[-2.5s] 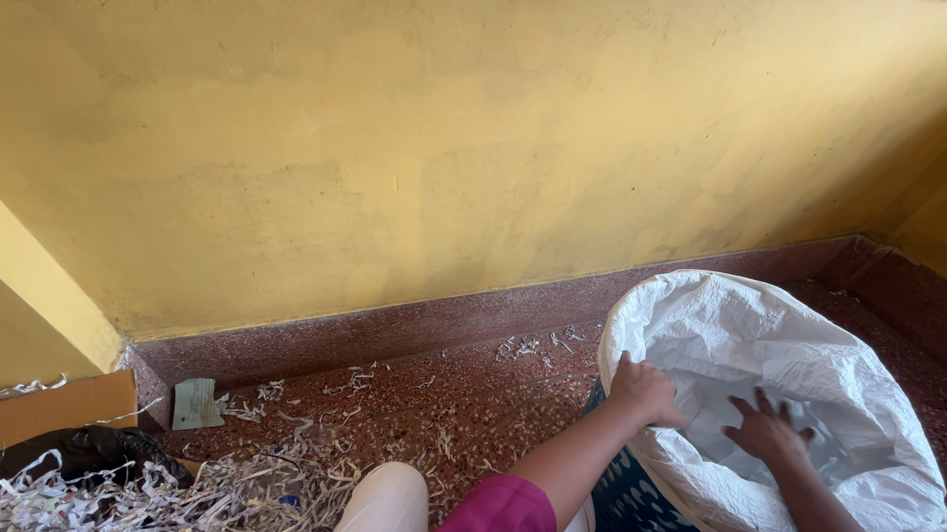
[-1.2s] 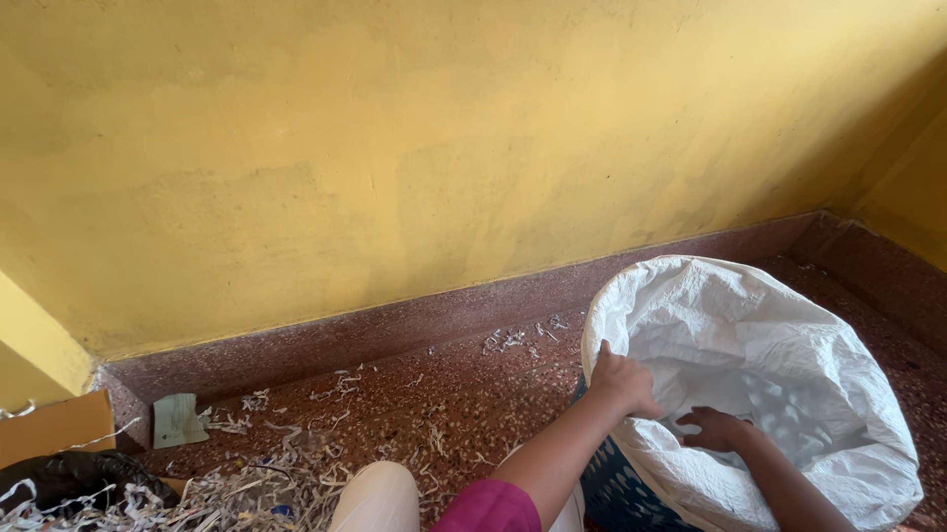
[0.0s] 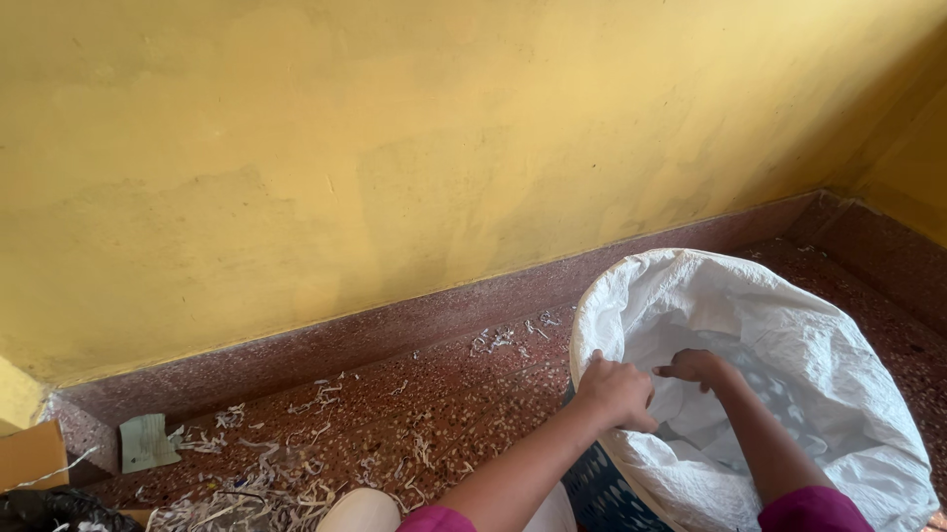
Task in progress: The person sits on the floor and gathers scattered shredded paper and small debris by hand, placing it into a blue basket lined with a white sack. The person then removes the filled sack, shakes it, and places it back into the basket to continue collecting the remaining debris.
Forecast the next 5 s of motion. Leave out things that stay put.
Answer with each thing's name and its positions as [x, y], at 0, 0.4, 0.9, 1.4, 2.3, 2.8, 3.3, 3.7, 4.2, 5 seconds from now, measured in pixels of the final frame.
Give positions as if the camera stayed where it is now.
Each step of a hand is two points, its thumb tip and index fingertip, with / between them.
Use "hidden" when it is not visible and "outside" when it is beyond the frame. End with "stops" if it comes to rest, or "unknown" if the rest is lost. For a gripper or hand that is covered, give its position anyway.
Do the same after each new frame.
white woven sack: [747, 387] [745, 378] [751, 368] [747, 369] [747, 364] [753, 365] [757, 369] [758, 375] [762, 406] [755, 402]
left hand: [640, 428]/[634, 416] [645, 427]/[638, 412] [641, 420]/[631, 406] [647, 421]/[633, 404] [651, 418]/[639, 401] [652, 415]/[641, 401] [653, 420]/[637, 403] [648, 419]/[639, 400] [634, 402]/[624, 371] [684, 404]/[648, 390]
right hand: [647, 376]/[670, 362] [638, 373]/[642, 336] [637, 368]/[642, 327] [638, 370]/[646, 327] [644, 356]/[662, 305] [660, 352]/[676, 306] [651, 379]/[668, 354] [654, 350]/[672, 306] [768, 495]/[763, 487] [748, 445]/[724, 414]

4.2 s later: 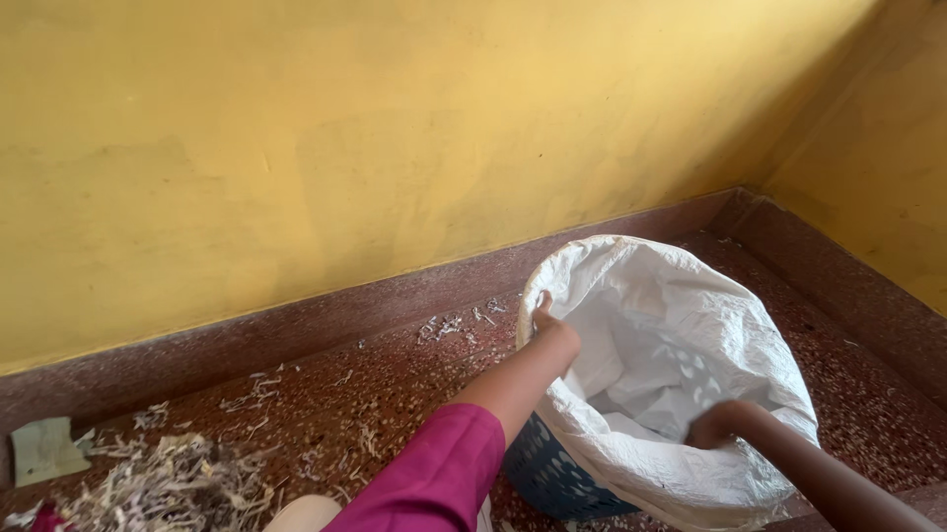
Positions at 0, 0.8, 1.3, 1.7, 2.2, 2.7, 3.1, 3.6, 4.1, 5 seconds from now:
white woven sack: [669, 377] [663, 372] [659, 347] [622, 308] [621, 307] [542, 280] stops
blue perforated plastic basket: [565, 470] [565, 470] [580, 460] [563, 411] [557, 404] [542, 348] stops
left hand: [560, 383]/[552, 354] [604, 381]/[574, 370] [568, 420]/[580, 401] [538, 356]/[546, 349] [545, 343]/[545, 347] [555, 344]/[571, 333] [414, 320]/[472, 283] [116, 463]/[126, 384] outside/[94, 511] outside
right hand: [675, 459]/[672, 453] [658, 414]/[639, 389] [630, 454]/[607, 424] [585, 393]/[574, 367] [626, 339]/[633, 309] [621, 316]/[626, 298] [539, 273]/[546, 244] [239, 378]/[256, 338] outside/[163, 478] outside

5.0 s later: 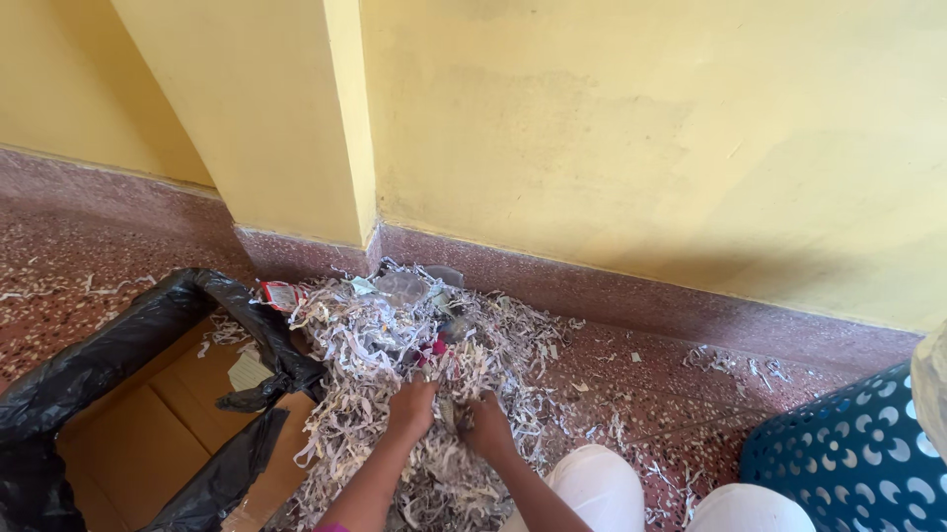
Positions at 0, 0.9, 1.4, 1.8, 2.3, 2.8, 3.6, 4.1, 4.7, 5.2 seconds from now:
large bunch of shredded paper: [447, 406] [457, 388] [491, 355] [509, 339] [555, 291] [572, 272] [724, 223] outside outside outside
left hand: [427, 397]/[430, 389] [447, 319]/[451, 302] [493, 265]/[491, 253] [536, 299]/[523, 244] [511, 371]/[476, 298] [476, 289]/[471, 271] [590, 248]/[577, 230] [843, 146]/[828, 127] outside outside
right hand: [459, 438]/[464, 401] [486, 347]/[488, 334] [494, 327]/[532, 266] [532, 303]/[548, 287] [580, 254]/[584, 245] [644, 239]/[665, 228] [800, 219]/[800, 201] outside outside outside

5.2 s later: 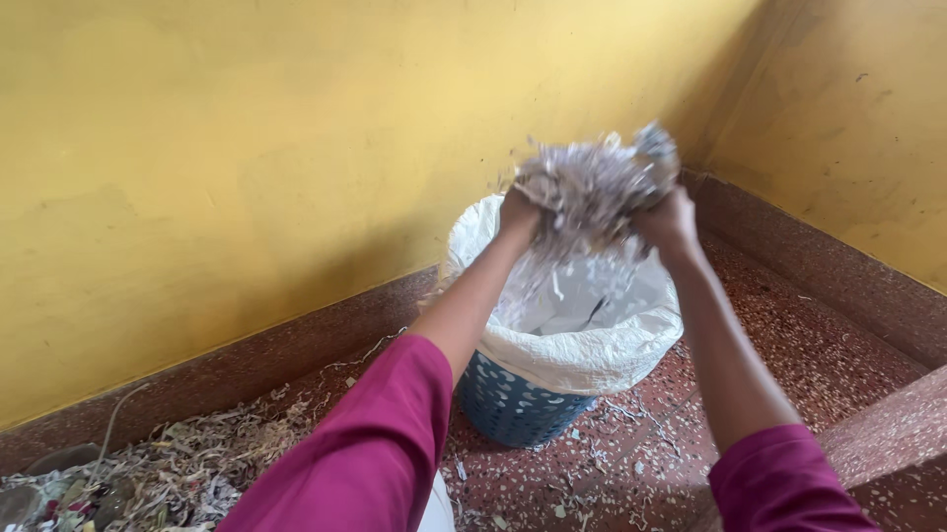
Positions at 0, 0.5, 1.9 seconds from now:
large bunch of shredded paper: [589, 195] [546, 306] [565, 310]
small clump of paper shreds: hidden [426, 322] [417, 285]
left hand: [545, 196]/[545, 187] [528, 328]/[513, 293] [397, 277]/[398, 279]
right hand: [632, 215]/[633, 205] [557, 345]/[546, 313] [492, 271]/[491, 262]

